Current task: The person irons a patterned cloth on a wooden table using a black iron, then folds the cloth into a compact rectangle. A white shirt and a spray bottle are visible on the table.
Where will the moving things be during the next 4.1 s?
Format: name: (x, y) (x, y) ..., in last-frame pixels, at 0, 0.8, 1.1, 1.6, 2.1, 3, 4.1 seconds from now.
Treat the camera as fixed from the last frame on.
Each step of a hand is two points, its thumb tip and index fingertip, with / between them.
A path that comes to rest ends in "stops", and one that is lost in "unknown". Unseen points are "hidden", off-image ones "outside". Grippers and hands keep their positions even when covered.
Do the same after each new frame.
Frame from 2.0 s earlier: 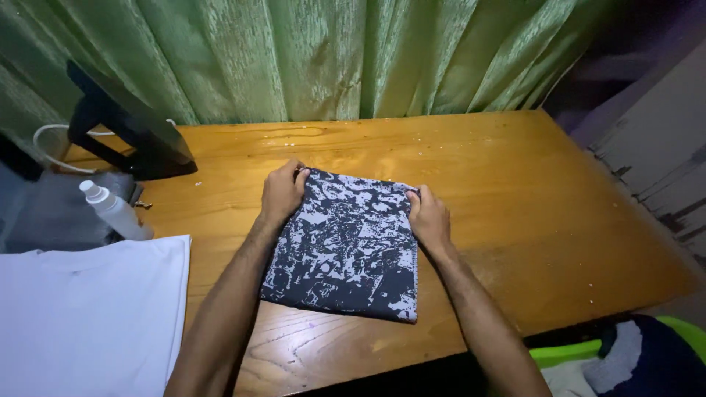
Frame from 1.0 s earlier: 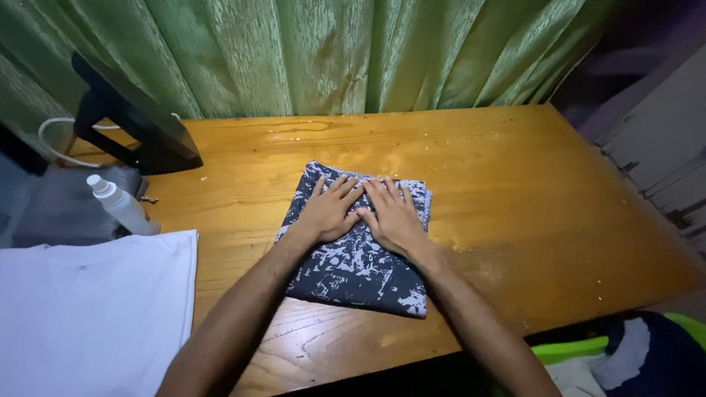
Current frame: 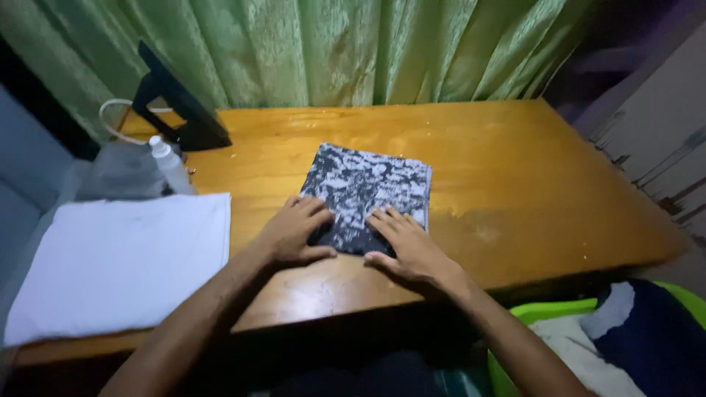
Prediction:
black and white patterned cloth: (364, 202) (362, 228) (362, 236) (360, 242) (356, 245) (355, 252) (354, 244)
left hand: (335, 256)/(330, 223) (315, 293)/(312, 274) (298, 294)/(295, 286) (302, 318)/(301, 301) (281, 293)/(289, 280) (275, 271)/(296, 266) (350, 242)/(351, 218)
right hand: (365, 259)/(367, 218) (416, 283)/(414, 265) (410, 297)/(413, 284) (425, 292)/(412, 282) (424, 305)/(416, 291) (418, 301)/(411, 277) (344, 241)/(348, 217)

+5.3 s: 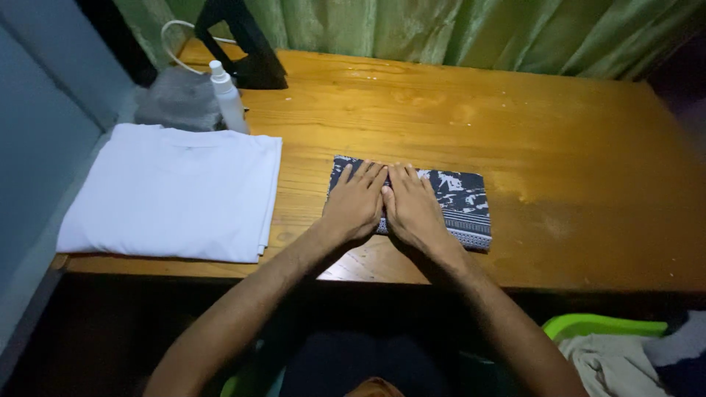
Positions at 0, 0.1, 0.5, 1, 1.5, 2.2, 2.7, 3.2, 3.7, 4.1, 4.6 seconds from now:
black and white patterned cloth: (409, 203) (409, 203) (409, 203) (412, 202) (408, 204) (421, 205) (429, 190) (434, 179) (436, 167) (430, 151) (430, 145)
left hand: (382, 196)/(388, 171) (381, 199)/(382, 170) (374, 204)/(358, 165) (372, 197)/(358, 163) (392, 196)/(365, 183) (406, 180)/(398, 159) (405, 160)/(401, 137) (440, 190)/(433, 152) (422, 155)/(411, 123) (390, 127)/(369, 123) (376, 116)/(377, 99)
right hand: (383, 190)/(389, 167) (383, 193)/(393, 172) (415, 195)/(437, 175) (489, 194)/(497, 184) (468, 189)/(472, 166) (444, 134)/(450, 146) (466, 148)/(471, 132) (435, 149)/(434, 137) (438, 153)/(457, 143) (428, 132)/(442, 121) (421, 145)/(430, 127)

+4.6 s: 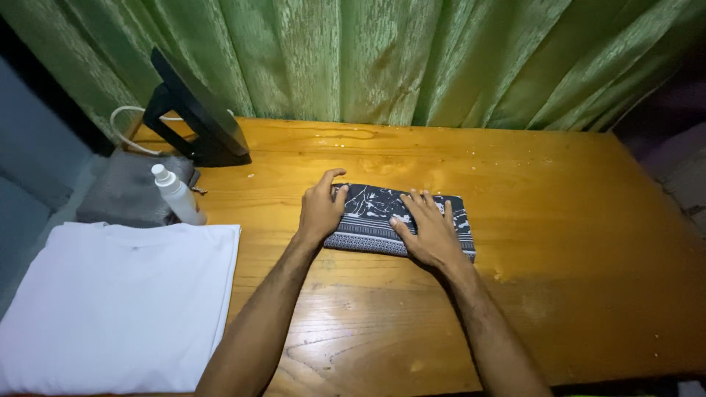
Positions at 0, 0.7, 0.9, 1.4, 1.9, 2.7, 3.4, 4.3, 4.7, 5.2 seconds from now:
left hand: (344, 190)/(345, 173) (395, 213)/(396, 189) (390, 222)/(388, 197) (391, 222)/(387, 198) (386, 223)/(388, 196) (371, 213)/(359, 185) (371, 225)/(375, 195) (390, 228)/(384, 199) (370, 214)/(362, 198) (371, 216)/(361, 192)
right hand: (393, 221)/(401, 199) (402, 212)/(405, 191) (398, 217)/(400, 198) (412, 212)/(422, 194) (407, 212)/(414, 194) (419, 209)/(436, 194) (404, 216)/(412, 197) (408, 217)/(415, 197) (425, 211)/(435, 192) (409, 215)/(420, 196)

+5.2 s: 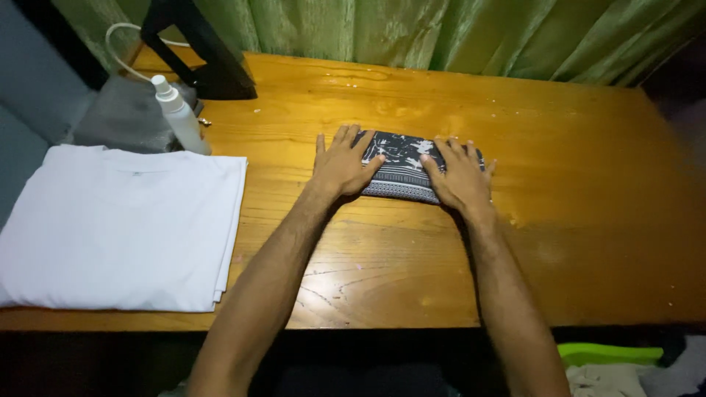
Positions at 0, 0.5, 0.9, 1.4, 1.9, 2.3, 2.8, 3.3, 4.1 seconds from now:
black and white patterned cloth: (408, 169) (408, 169) (408, 169) (405, 178) (404, 169) (411, 95) (407, 170) (411, 182) (406, 179)
left hand: (382, 157)/(372, 133) (382, 158)/(370, 132) (386, 167)/(367, 131) (370, 178)/(345, 155) (375, 164)/(390, 119) (355, 107)/(368, 91) (415, 231)/(408, 225) (411, 186)/(396, 152) (383, 236)/(382, 216)
right hand: (423, 157)/(434, 140) (416, 159)/(425, 142) (421, 159)/(428, 141) (413, 167)/(417, 141) (409, 175)/(402, 143) (466, 113)/(464, 79) (407, 155)/(398, 146) (396, 166)/(396, 142) (451, 136)/(462, 117)

